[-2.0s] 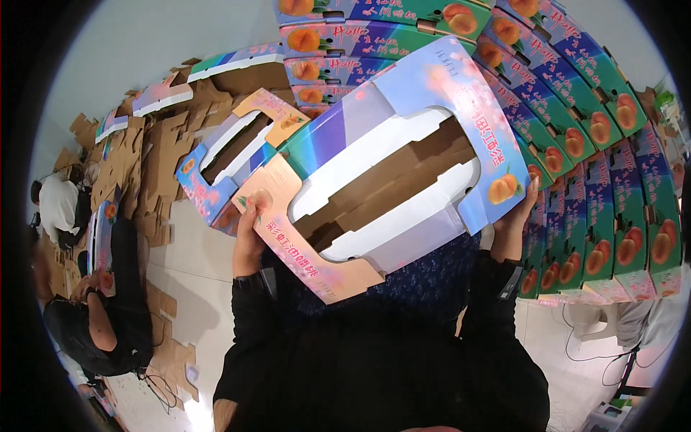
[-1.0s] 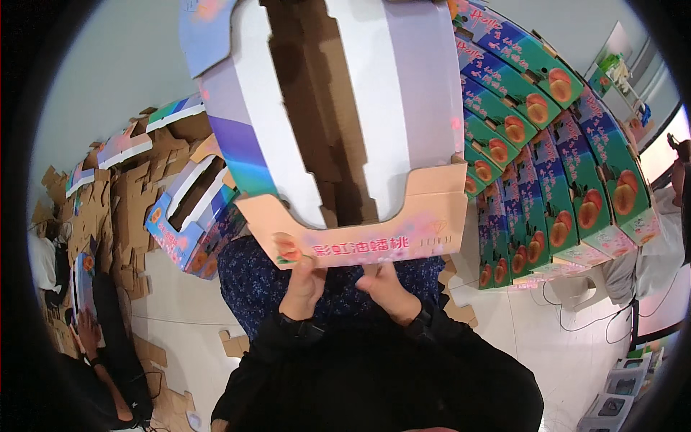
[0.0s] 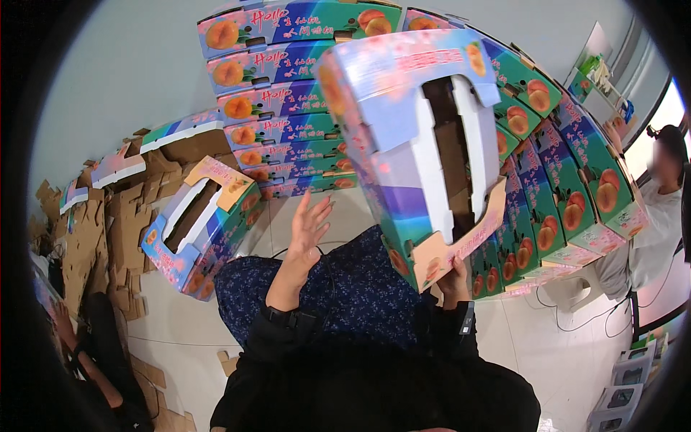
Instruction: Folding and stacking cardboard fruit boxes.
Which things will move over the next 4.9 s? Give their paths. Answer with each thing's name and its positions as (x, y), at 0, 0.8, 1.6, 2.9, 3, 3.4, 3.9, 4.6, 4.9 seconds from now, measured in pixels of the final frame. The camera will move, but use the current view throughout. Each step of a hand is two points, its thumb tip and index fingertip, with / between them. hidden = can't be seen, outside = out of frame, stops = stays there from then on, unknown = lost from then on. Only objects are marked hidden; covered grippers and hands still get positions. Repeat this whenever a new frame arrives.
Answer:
colorful peach cardboard box: (421, 157) (355, 186) (327, 160) (500, 19) (500, 23) (503, 29) (503, 23) stops
left hand: (315, 248)/(311, 191) (324, 237)/(325, 219) (351, 251)/(344, 222) (329, 236)/(331, 231) (330, 235)/(334, 229) (328, 237)/(331, 233) (328, 239)/(331, 236) (329, 241)/(332, 238) (327, 233)/(327, 227)
right hand: (457, 257)/(435, 242) (481, 262)/(446, 228) (408, 247)/(396, 209) (543, 35)/(538, 47) (543, 38)/(541, 49) (542, 68)/(543, 71) (549, 66)/(574, 41) (546, 61)/(567, 41) (550, 67)/(574, 46)

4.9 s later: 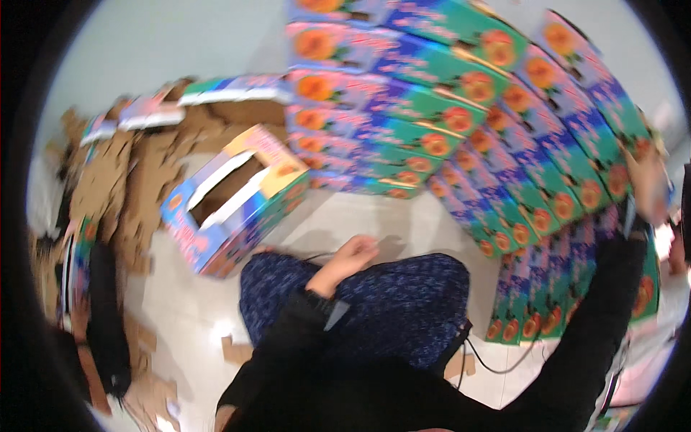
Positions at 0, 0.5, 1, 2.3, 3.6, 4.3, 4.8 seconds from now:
colorful peach cardboard box: (599, 81) (650, 173) stops
colorful peach cardboard box: (234, 198) (234, 198) (236, 194) (337, 224) (671, 305) (638, 278) (642, 269)
left hand: (376, 250)/(375, 240) (252, 227)/(229, 206) (242, 242)/(212, 211) (282, 298)/(270, 272) (381, 270)/(392, 259) (381, 276)/(392, 266) (385, 279)/(394, 271)
right hand: (629, 146)/(654, 136) (487, 263)/(494, 233) (445, 285)/(457, 262) (427, 335)/(469, 257) (633, 388)/(641, 361) (647, 352)/(648, 350) (646, 299)/(664, 313)

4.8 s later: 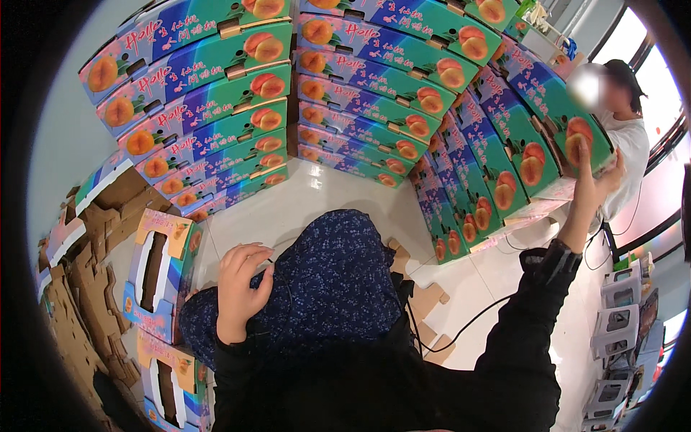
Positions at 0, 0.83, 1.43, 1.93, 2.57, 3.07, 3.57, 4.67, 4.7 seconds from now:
colorful peach cardboard box: (173, 383) (173, 383) (162, 390) (169, 396) (121, 401) (142, 305) (155, 306) (198, 248) (201, 245)
left hand: (267, 268)/(267, 257) (183, 306)/(160, 299) (213, 364)/(167, 361) (197, 369)/(169, 379) (143, 360)/(137, 402) (237, 326)/(178, 333) (262, 319)/(214, 300) (155, 350)/(146, 319) (156, 348)/(146, 317)
right hand: (582, 141)/(617, 146) (490, 165)/(511, 146) (355, 253)/(344, 230) (350, 255)/(338, 237) (342, 252)/(332, 237) (279, 342)/(254, 267) (271, 326)/(261, 253) (328, 282)/(321, 224) (339, 281)/(330, 221)

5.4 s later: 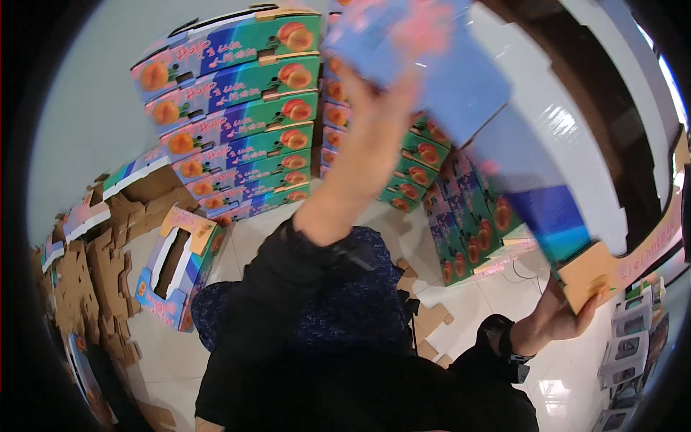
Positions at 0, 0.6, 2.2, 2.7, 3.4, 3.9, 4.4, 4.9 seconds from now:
colorful peach cardboard box: (540, 130) (606, 171) (573, 95) hidden hidden hidden hidden (565, 98)
colorful peach cardboard box: (178, 267) (178, 267) (178, 267) (178, 267) (182, 265) (178, 270) (138, 283) (178, 258)
left hand: (406, 77)/(395, 37) (602, 155)/(558, 70) (419, 205)/(416, 151) (192, 272)/(173, 269) (202, 305)/(168, 289) (198, 308)/(169, 293) (174, 329)/(147, 331) (191, 338)/(176, 342)
right hand: (598, 300)/(605, 267) (618, 272)/(629, 259) (604, 153)/(627, 126) (466, 174)/(469, 162) (349, 247)/(350, 232) (347, 247)/(348, 237) (343, 248)/(344, 235) (300, 276)/(301, 207)

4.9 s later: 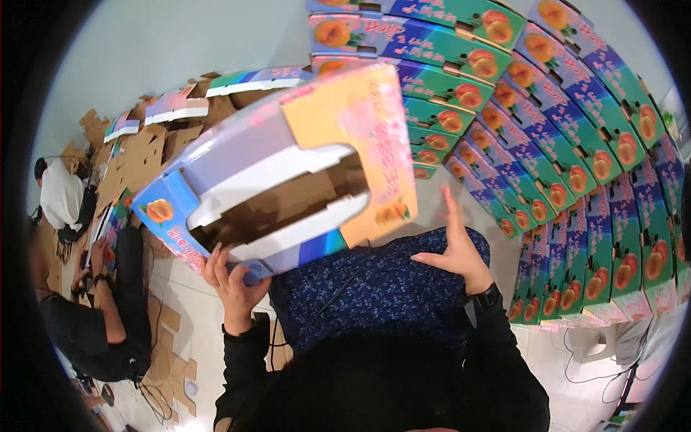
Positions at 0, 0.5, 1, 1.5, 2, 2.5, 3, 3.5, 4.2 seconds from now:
colorful peach cardboard box: (286, 184) (375, 208) (406, 135) outside outside outside stops
left hand: (260, 268)/(244, 269) (320, 286)/(310, 267) (311, 247)/(190, 238) outside outside (326, 127)/(310, 106) (369, 230)/(366, 222) (367, 232)/(361, 225) (385, 229)/(378, 223)
right hand: (415, 257)/(447, 191) (470, 276)/(474, 231) (515, 251)/(507, 213) unknown

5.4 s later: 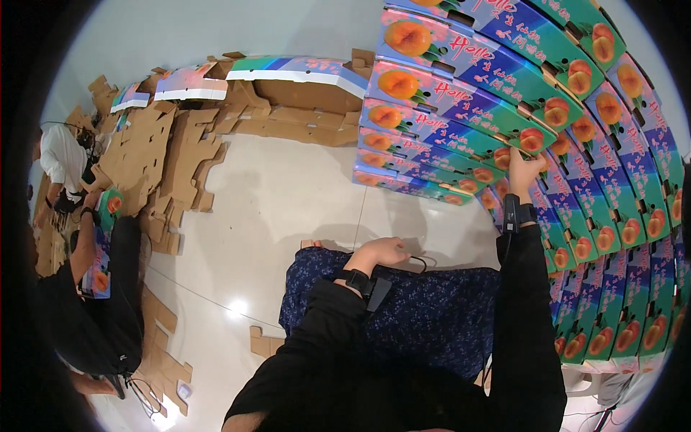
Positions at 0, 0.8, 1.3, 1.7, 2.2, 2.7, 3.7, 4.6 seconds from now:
left hand: (409, 257)/(400, 246) (391, 222)/(377, 208) (363, 178)/(342, 161) (371, 182)/(351, 156) (371, 181)/(355, 160) (373, 184)/(353, 165) (360, 160)/(350, 131) (355, 156)/(355, 149)
right hand: (514, 146)/(533, 150) (472, 206)/(479, 202) (460, 200)/(474, 189) (459, 198)/(474, 185) (459, 203)/(477, 189) (458, 200)/(474, 185) (482, 188)/(508, 168) (483, 180)/(484, 175)

